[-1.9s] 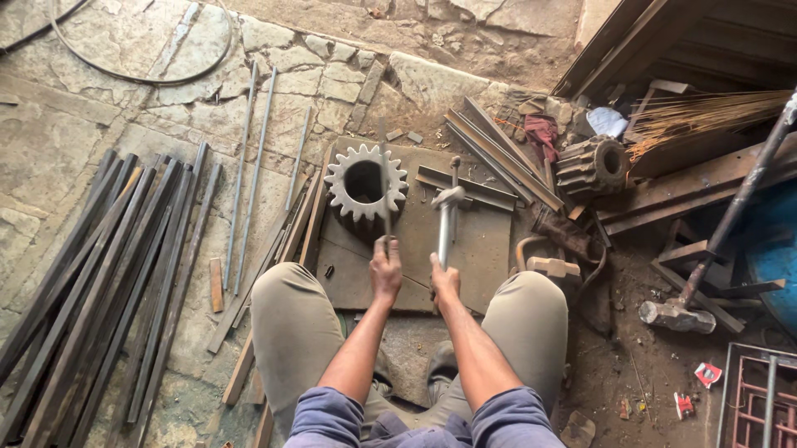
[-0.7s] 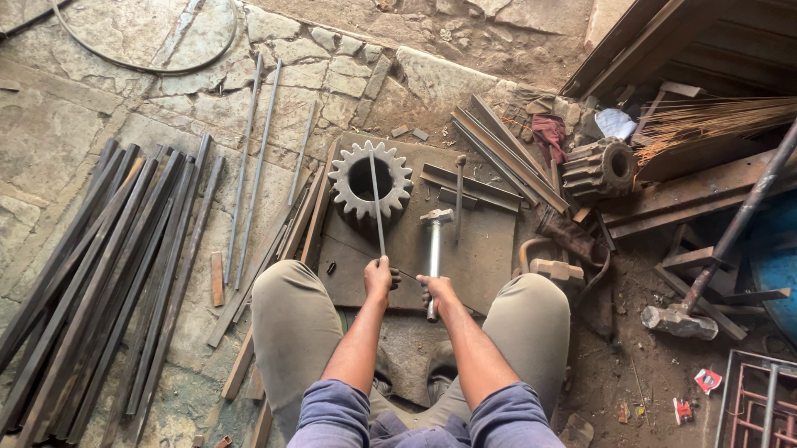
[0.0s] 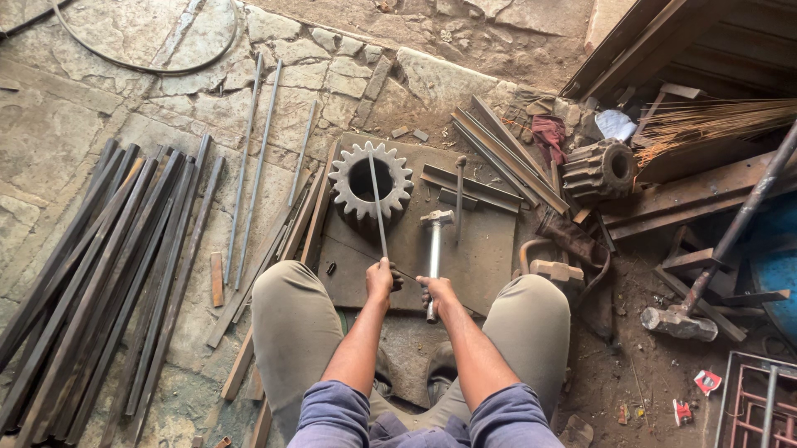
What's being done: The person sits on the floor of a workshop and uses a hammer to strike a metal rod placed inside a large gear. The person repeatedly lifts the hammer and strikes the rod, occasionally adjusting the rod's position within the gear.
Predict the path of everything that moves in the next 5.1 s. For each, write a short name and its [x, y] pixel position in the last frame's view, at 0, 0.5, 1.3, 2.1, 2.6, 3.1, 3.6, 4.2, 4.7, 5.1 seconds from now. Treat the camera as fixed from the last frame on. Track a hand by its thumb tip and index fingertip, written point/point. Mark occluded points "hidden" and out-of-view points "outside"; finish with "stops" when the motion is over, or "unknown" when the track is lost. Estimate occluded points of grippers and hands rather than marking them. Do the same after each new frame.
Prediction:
thin metal rod: [377, 207] [379, 203] [384, 204] [384, 184] [383, 182] [384, 179] [385, 178] [382, 176] [377, 174] [374, 174]
left hand: [384, 257]/[395, 264] [385, 250]/[398, 261] [387, 238]/[406, 238] [388, 211]/[407, 209] [387, 208]/[405, 203] [387, 204]/[403, 203] [388, 202]/[402, 205] [385, 202]/[401, 199] [377, 193]/[394, 194] [376, 192]/[394, 190]

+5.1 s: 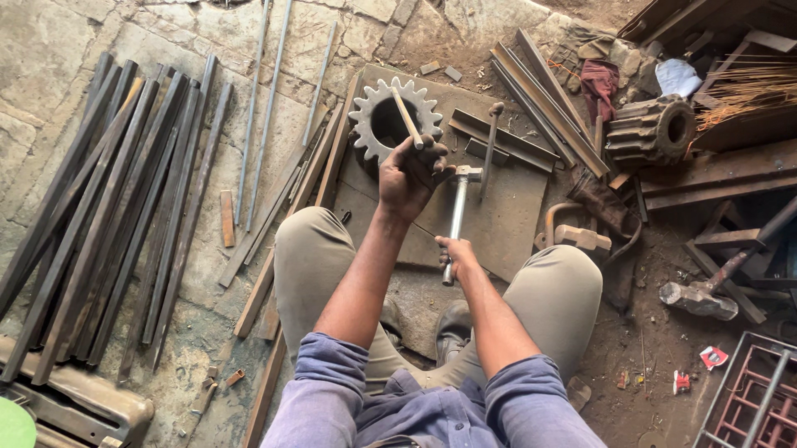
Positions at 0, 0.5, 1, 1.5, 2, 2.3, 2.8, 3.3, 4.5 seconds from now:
thin metal rod: [406, 116] [399, 132] [404, 98] [411, 109] [401, 141] [405, 152] [415, 115] [417, 114] [410, 148]
small hammer with steel handle: [457, 213] [458, 203] [473, 140] [486, 110] [450, 156] [440, 177] [443, 196] [442, 197] [468, 134]
left hand: [405, 137]/[428, 138] [403, 185]/[416, 197] [401, 163]/[385, 185] [405, 165]/[386, 183] [397, 197]/[391, 211] [404, 200]/[417, 207] [413, 137]/[431, 139] [416, 132]/[432, 141] [408, 197]/[416, 207]
right hand: [437, 237]/[443, 243] [439, 231]/[448, 238] [469, 195]/[455, 193] [479, 168]/[471, 180] [444, 200]/[452, 209] [442, 211]/[452, 223] [438, 212]/[443, 226] [436, 213]/[443, 228] [463, 187]/[456, 194]

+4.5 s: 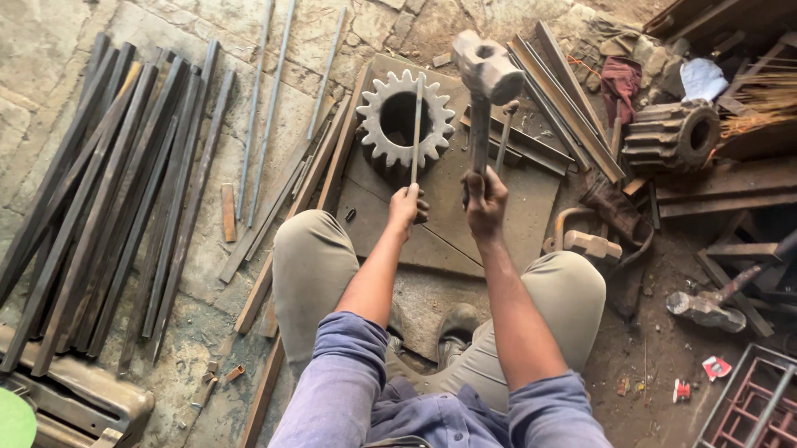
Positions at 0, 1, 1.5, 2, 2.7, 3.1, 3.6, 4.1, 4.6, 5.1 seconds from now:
thin metal rod: [417, 132] [418, 53] [400, 114] [412, 117] [420, 95] [425, 98] [418, 115] [417, 146] [423, 139] [436, 96]
small hammer with steel handle: [481, 122] [452, 149] [452, 153] [451, 153] [455, 160] [457, 159] [458, 149] [441, 130] [453, 142] [454, 146]
left hand: [414, 184]/[422, 193] [417, 116]/[390, 92] [395, 157]/[405, 172] [408, 136]/[432, 135] [420, 117]/[444, 126] [421, 111]/[443, 134] [418, 171]/[425, 189] [413, 193]/[414, 207] [422, 177]/[435, 188] [437, 123]/[455, 134]
right hand: [473, 179]/[465, 185] [450, 189]/[458, 201] [448, 189]/[454, 208] [447, 191]/[454, 212] [450, 193]/[456, 215] [449, 193]/[455, 215] [463, 183]/[458, 209] [455, 166]/[454, 178] [459, 177]/[457, 199] [456, 179]/[452, 201]

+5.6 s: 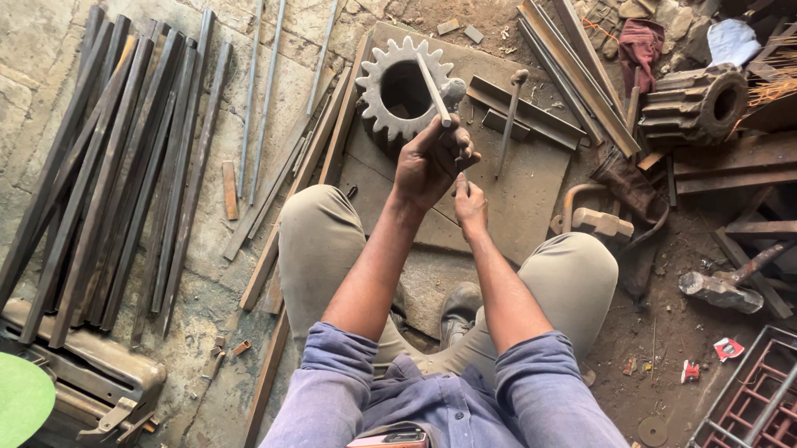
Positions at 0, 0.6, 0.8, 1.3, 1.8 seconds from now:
thin metal rod: [432, 87] [421, 115] [422, 122] [412, 116] [314, 70]
small hammer with steel handle: [457, 139] [472, 110] [447, 116] [471, 137] [480, 184]
left hand: [433, 118]/[456, 119] [419, 176]/[419, 184] [421, 177]/[417, 181] [417, 171]/[409, 180] [343, 101]/[306, 59]
right hand: [460, 174]/[457, 196] [472, 162]/[464, 174] [457, 158]/[459, 174] [452, 185]/[463, 197] [448, 215]/[471, 206]

